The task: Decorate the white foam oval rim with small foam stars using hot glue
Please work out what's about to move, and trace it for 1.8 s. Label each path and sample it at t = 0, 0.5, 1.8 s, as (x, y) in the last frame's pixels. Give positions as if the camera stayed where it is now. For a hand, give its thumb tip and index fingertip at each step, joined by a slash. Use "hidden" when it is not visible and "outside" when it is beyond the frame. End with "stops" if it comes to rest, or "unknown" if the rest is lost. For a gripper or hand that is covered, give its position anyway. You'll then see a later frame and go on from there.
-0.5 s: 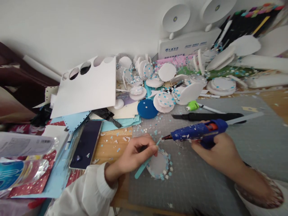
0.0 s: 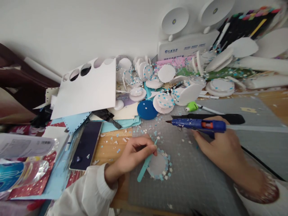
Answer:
teal tweezers: (146, 163) (150, 170) (209, 161)
left hand: (157, 146)/(155, 159) (147, 139)/(150, 146) (99, 137)/(81, 126)
right hand: (195, 128)/(199, 125) (211, 147)/(226, 136) (190, 149)/(195, 154)

